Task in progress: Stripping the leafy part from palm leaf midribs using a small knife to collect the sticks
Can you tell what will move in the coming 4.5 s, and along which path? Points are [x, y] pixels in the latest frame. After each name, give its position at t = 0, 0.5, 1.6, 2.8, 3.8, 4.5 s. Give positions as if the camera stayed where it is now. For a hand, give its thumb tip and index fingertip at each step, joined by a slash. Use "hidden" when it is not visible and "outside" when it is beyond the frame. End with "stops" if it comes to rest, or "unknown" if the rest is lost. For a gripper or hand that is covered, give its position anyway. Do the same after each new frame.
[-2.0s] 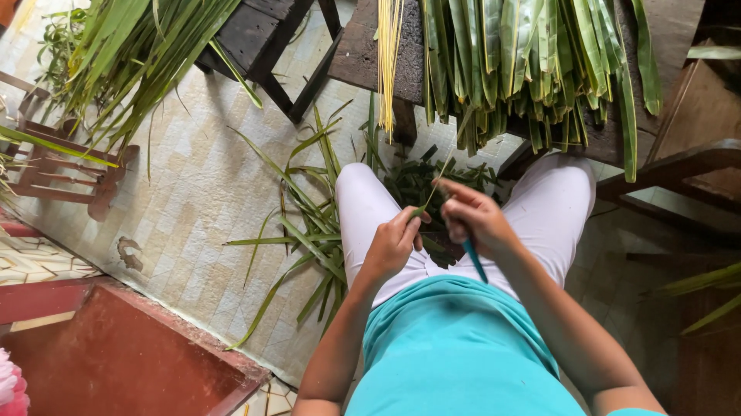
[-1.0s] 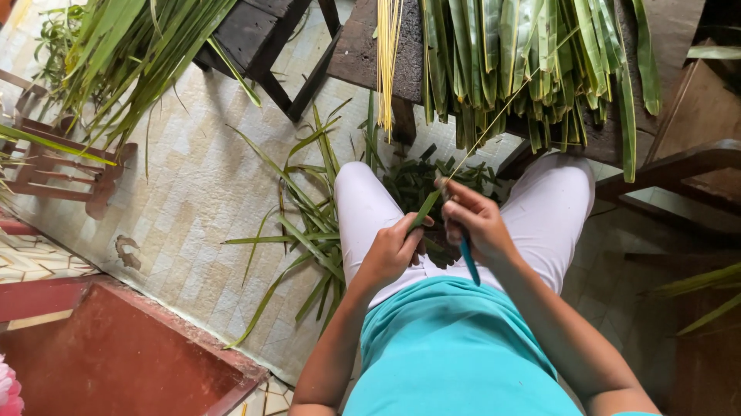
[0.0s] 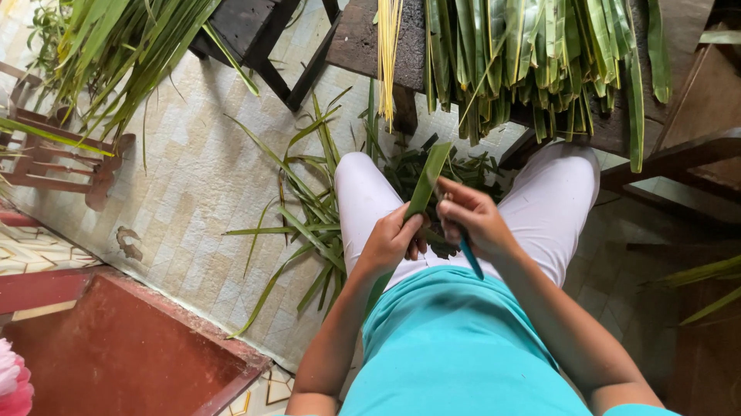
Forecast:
small knife with teal handle: [462, 238] [477, 208] [452, 249] [454, 239] [476, 200] [477, 203]
left hand: [419, 216]/[424, 230] [410, 231]/[420, 242] [411, 208]/[421, 192] [422, 203]/[424, 195] [407, 210]/[410, 190] [407, 216]/[411, 197]
right hand: [443, 203]/[438, 175] [467, 164]/[462, 135] [429, 223]/[426, 185] [435, 208]/[431, 183] [462, 161]/[463, 131] [469, 162]/[465, 133]

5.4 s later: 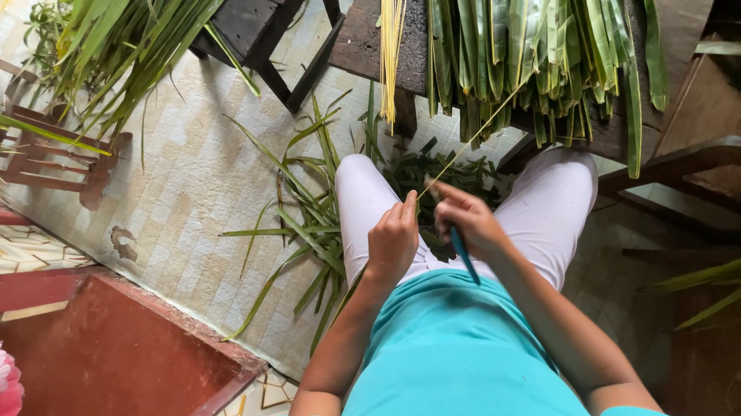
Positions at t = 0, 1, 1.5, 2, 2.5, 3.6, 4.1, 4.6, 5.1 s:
small knife with teal handle: [454, 237] [471, 227] [459, 247] [454, 246] [475, 228] [479, 214] [467, 235] [458, 251] [456, 251]
green palm leaf with thin yellow midrib: [419, 196] [427, 208] [427, 206] [423, 196] [418, 203] [421, 211] [428, 212] [421, 205] [423, 205]
left hand: [410, 213]/[413, 190] [421, 215]/[430, 221] [419, 221]/[428, 219] [413, 219]/[417, 194] [419, 221]/[412, 196] [415, 226]/[417, 205] [422, 223]/[432, 216] [416, 217]/[420, 224] [416, 220]/[421, 208]
right hand: [439, 207]/[434, 180] [454, 190]/[450, 166] [441, 216]/[435, 193] [436, 215]/[431, 191] [457, 191]/[451, 163] [469, 173]/[463, 149] [454, 197]/[448, 173] [436, 222]/[426, 196] [437, 222]/[432, 195]

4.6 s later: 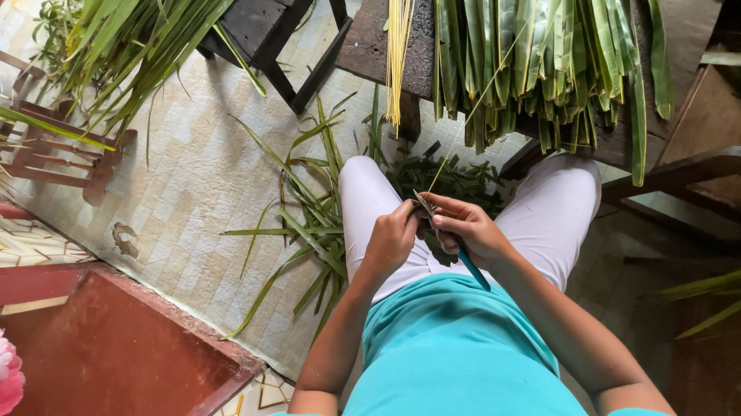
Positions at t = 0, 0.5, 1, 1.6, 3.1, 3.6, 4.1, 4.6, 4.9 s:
small knife with teal handle: [459, 248] [456, 249] [501, 199] [464, 245] [474, 225] [453, 252] [453, 248] [455, 241] [457, 230]
left hand: [417, 214]/[421, 221] [417, 217]/[421, 206] [408, 233]/[417, 219] [424, 210]/[432, 219] [424, 220]/[430, 229] [421, 212]/[423, 191] [421, 206]/[426, 189] [423, 204]/[425, 188] [417, 211]/[422, 194]
right hand: [437, 219]/[428, 194] [438, 219]/[433, 193] [493, 154]/[490, 127] [443, 213]/[439, 187] [461, 187]/[456, 161] [430, 226]/[431, 186] [436, 214]/[434, 184] [439, 211]/[438, 184] [444, 198]/[445, 171]

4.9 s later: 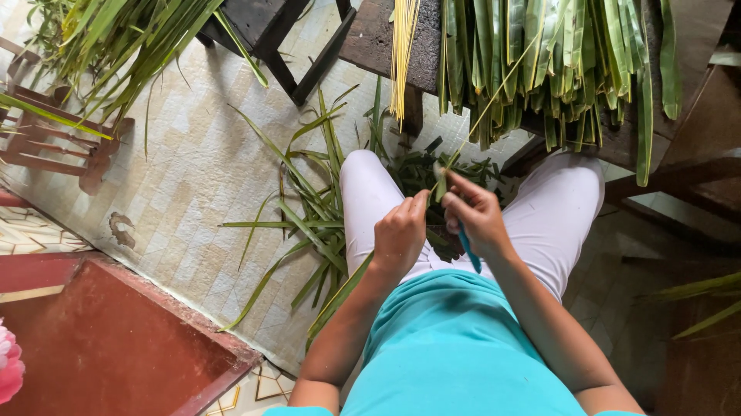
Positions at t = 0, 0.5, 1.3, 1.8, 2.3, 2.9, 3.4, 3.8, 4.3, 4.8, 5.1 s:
small knife with teal handle: [460, 229] [463, 224] [468, 225] [480, 213] [468, 231] [453, 246] [451, 249] [480, 214] [485, 215] [465, 240] [488, 212]
green palm leaf with thin yellow midrib: [431, 192] [425, 189] [428, 201] [431, 212] [427, 209] [422, 190] [424, 192] [420, 205] [419, 208] [427, 205] [423, 212]
left hand: [420, 208]/[426, 191] [417, 203]/[420, 185] [420, 216]/[426, 204] [423, 223]/[435, 221] [419, 219]/[428, 228] [408, 211]/[416, 184] [410, 214]/[419, 182] [406, 224]/[418, 193] [408, 227]/[418, 203] [420, 218]/[430, 210] [417, 235]/[429, 233]
right hand: [448, 196]/[449, 169] [446, 192]/[445, 162] [454, 189]/[452, 160] [474, 170]/[471, 142] [455, 194]/[450, 168] [435, 214]/[429, 185] [435, 215]/[431, 186] [473, 171]/[471, 143] [477, 169]/[473, 140] [450, 204]/[445, 178] [477, 165]/[471, 138]

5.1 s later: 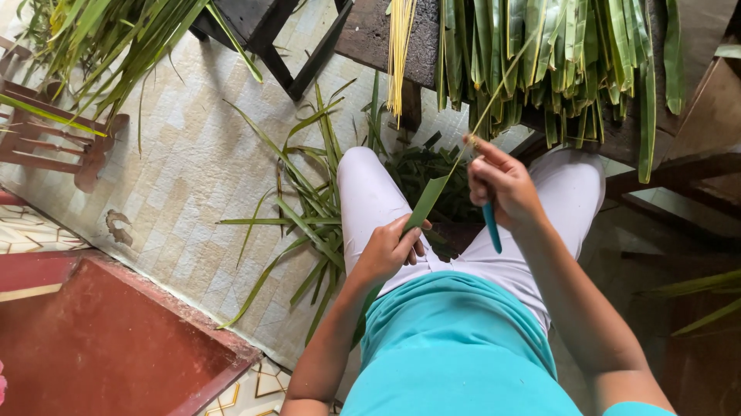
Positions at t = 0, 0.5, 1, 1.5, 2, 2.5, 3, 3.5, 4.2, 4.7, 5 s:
small knife with teal handle: [486, 208] [474, 223] [469, 234] [462, 234] [484, 217] [487, 209] [455, 251] [451, 254] [458, 240] [474, 207] [488, 183]
green palm leaf with thin yellow midrib: [421, 208] [424, 204] [426, 199] [421, 193] [425, 199] [430, 200] [428, 190] stops
left hand: [415, 231]/[427, 230] [422, 224]/[430, 235] [425, 215]/[430, 228] [421, 211]/[430, 219] [422, 220]/[429, 226] [426, 221]/[433, 227] [421, 210]/[425, 191] [420, 208]/[424, 190] [424, 205]/[426, 190] [422, 208]/[429, 195] [420, 209]/[426, 198]
right hand: [476, 161]/[470, 133] [462, 182]/[458, 155] [451, 201]/[447, 172] [443, 206]/[439, 176] [467, 174]/[462, 147] [474, 165]/[468, 135] [432, 222]/[430, 180] [434, 216]/[432, 182] [440, 207]/[437, 180] [456, 170]/[457, 142] [478, 143]/[479, 113]

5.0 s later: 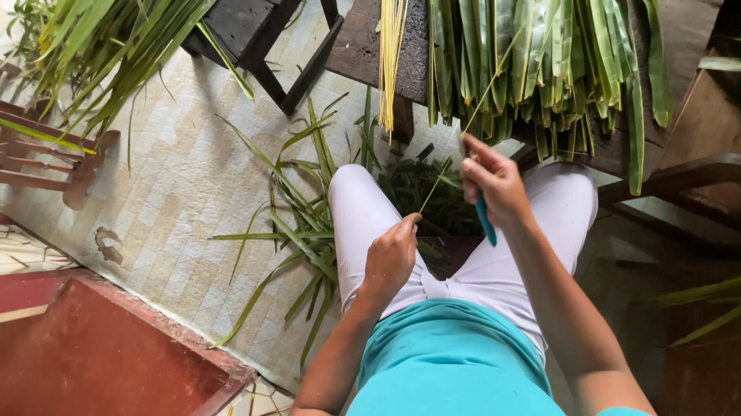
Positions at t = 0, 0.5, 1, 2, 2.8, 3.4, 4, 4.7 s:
small knife with teal handle: [478, 201] [460, 248] [445, 254] [462, 240] [475, 228] [476, 226] [468, 241] [470, 239]
green palm leaf with thin yellow midrib: [420, 211] [423, 211] [424, 205] [427, 215] [427, 222] [427, 235] [423, 237] [421, 230]
left hand: [412, 228]/[417, 216] [414, 229]/[420, 214] [417, 226]/[420, 205] [412, 237]/[424, 206] [415, 244]/[426, 220] [420, 249]/[428, 242] [416, 247]/[427, 247] [417, 239]/[422, 237]
right hand: [466, 162]/[466, 132] [445, 213]/[440, 183] [431, 228]/[427, 196] [448, 212]/[443, 185] [463, 197]/[460, 169] [466, 192]/[460, 166] [458, 206]/[452, 180] [455, 207]/[450, 178]

